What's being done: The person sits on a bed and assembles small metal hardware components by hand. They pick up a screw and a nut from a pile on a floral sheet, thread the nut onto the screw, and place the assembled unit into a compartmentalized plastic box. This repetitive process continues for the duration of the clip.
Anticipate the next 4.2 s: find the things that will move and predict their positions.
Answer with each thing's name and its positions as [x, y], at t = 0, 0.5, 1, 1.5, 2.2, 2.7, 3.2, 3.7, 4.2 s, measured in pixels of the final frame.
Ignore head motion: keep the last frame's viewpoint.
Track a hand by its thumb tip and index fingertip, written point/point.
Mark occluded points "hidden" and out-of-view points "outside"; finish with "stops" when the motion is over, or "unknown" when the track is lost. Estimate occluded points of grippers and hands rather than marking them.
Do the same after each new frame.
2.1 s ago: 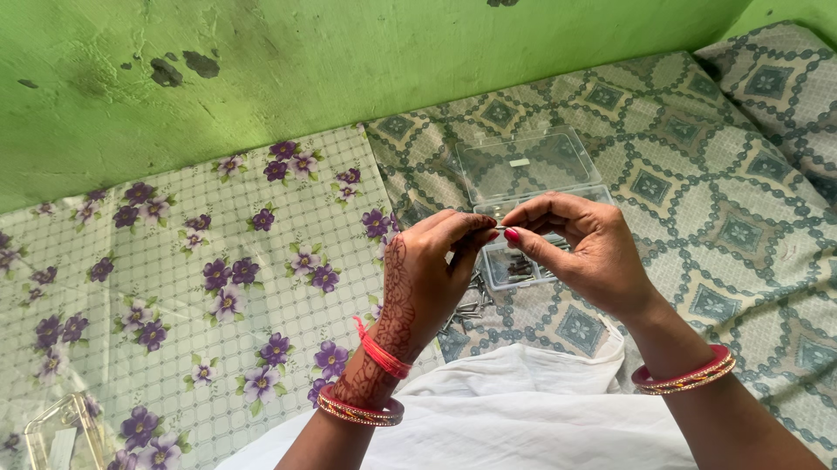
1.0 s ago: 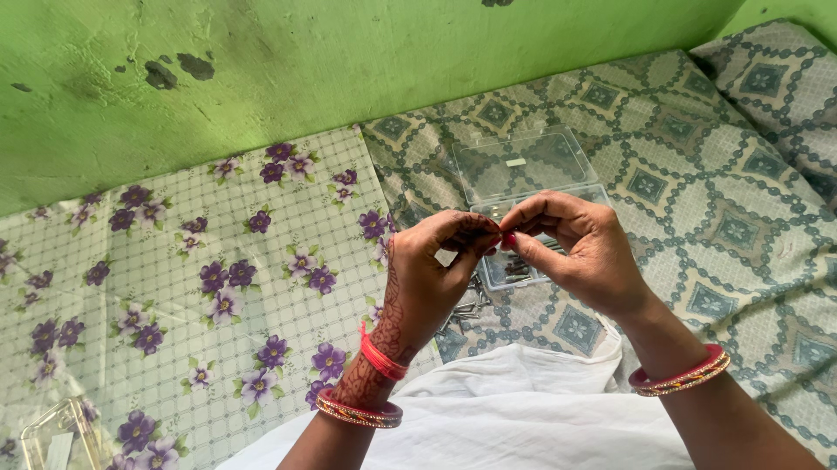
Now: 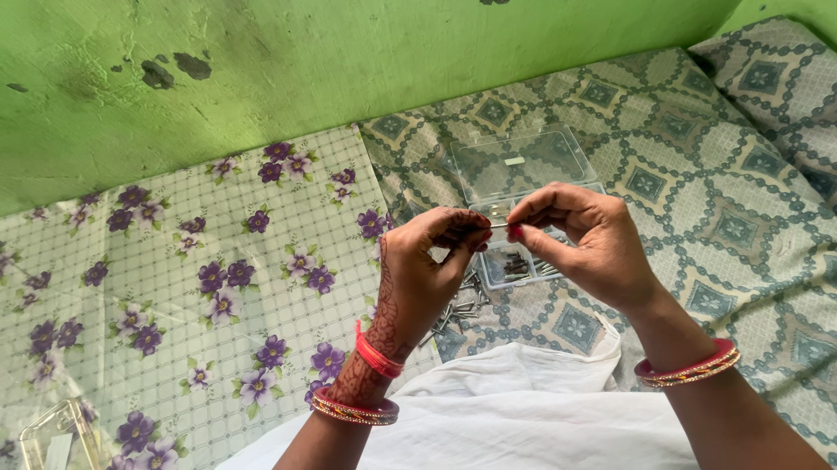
left hand: [480, 236]/[484, 223] [487, 238]/[490, 226] [484, 238]/[488, 225] [482, 234]/[484, 222] [483, 236]/[487, 223] [481, 235]/[482, 226] [480, 238]/[477, 232] [481, 247]/[474, 243] [471, 249]/[467, 246]
right hand: [520, 234]/[513, 220] [514, 242]/[505, 223] [515, 243]/[506, 225] [521, 235]/[514, 222] [513, 238]/[506, 221] [514, 231]/[507, 219] [522, 227]/[517, 225] [517, 234]/[511, 235] [534, 233]/[515, 238]

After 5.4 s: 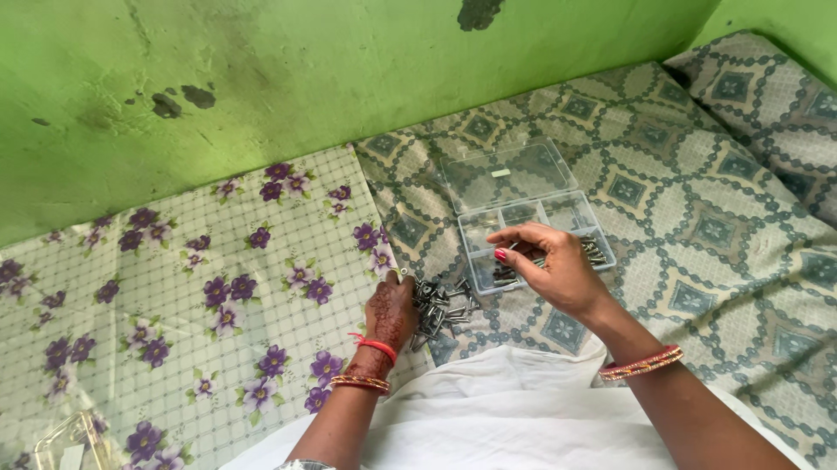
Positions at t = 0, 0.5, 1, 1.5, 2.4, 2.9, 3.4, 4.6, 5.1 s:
small metal screw: [511, 247] [507, 247] [505, 249] [461, 263] [480, 240] stops
left hand: [410, 309]/[410, 286] [400, 295]/[410, 287] [414, 304]/[416, 301] [455, 249]/[457, 238] [471, 246]/[470, 236] stops
right hand: [503, 256]/[491, 240] [498, 256]/[487, 245] [496, 259]/[485, 250] [469, 272]/[461, 249] [494, 244]/[487, 234] [493, 247]/[483, 237] [488, 256]/[484, 240] [490, 254]/[490, 232] [492, 250]/[485, 237]

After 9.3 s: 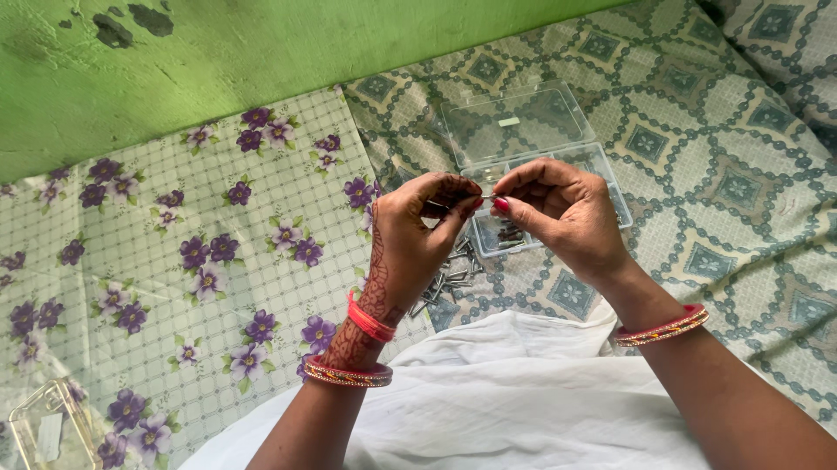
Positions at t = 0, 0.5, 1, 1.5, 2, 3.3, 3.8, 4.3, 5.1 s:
left hand: [474, 200]/[475, 189] [478, 203]/[479, 190] [482, 203]/[481, 191] [478, 201]/[477, 190] [479, 203]/[478, 192] [410, 254]/[407, 243] [449, 287]/[443, 283] [440, 276]/[440, 283] [454, 246]/[458, 239]
right hand: [506, 207]/[502, 190] [505, 205]/[501, 191] [503, 208]/[497, 193] [507, 205]/[503, 191] [507, 204]/[501, 190] [515, 195]/[506, 196] [512, 196]/[506, 198] [529, 199]/[504, 197] [513, 210]/[495, 199]

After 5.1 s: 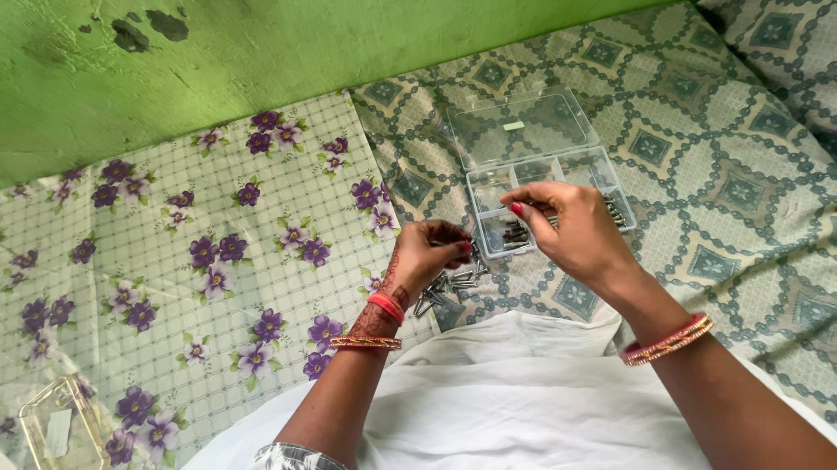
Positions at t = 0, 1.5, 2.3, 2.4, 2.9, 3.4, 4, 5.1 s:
small metal screw: [510, 204] [498, 202] [498, 204] [500, 203] [496, 203] [477, 186] [477, 188] [481, 220]
left hand: [464, 245]/[468, 239] [495, 205]/[489, 200] [494, 207]/[488, 201] [493, 207]/[487, 201] [488, 205]/[485, 197] [466, 191]/[467, 185] [459, 195]/[463, 187] [471, 226]/[476, 219]
right hand: [524, 210]/[507, 199] [511, 200]/[500, 198] [512, 199]/[503, 199] [513, 197]/[503, 199] [509, 203]/[499, 199] [445, 414]/[429, 402] [450, 295]/[433, 265] [494, 214]/[485, 213]

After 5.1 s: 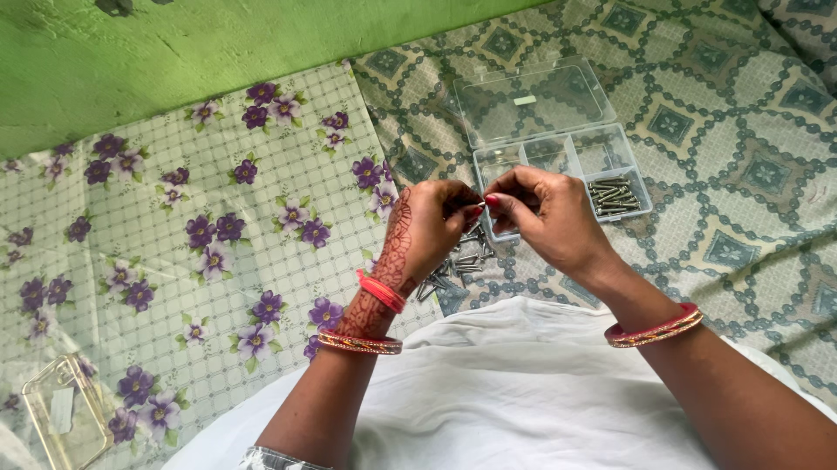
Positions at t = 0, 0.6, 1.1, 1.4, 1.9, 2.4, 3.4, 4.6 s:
small metal screw: [481, 204] [483, 198] [491, 196] [487, 192] [487, 190] [484, 188] [497, 188] hidden
left hand: [471, 209]/[477, 202] [478, 200]/[473, 197] [478, 194]/[473, 191] [482, 193]/[473, 192] [480, 191]/[472, 193] [478, 189]/[470, 191] [475, 193]/[469, 207] [421, 236]/[416, 231]
right hand: [495, 197]/[486, 196] [495, 194]/[492, 196] [501, 185]/[497, 186] [501, 187]/[493, 184] [500, 186]/[490, 184] [500, 190]/[491, 180] [515, 189]/[506, 184] [522, 173]/[518, 178]

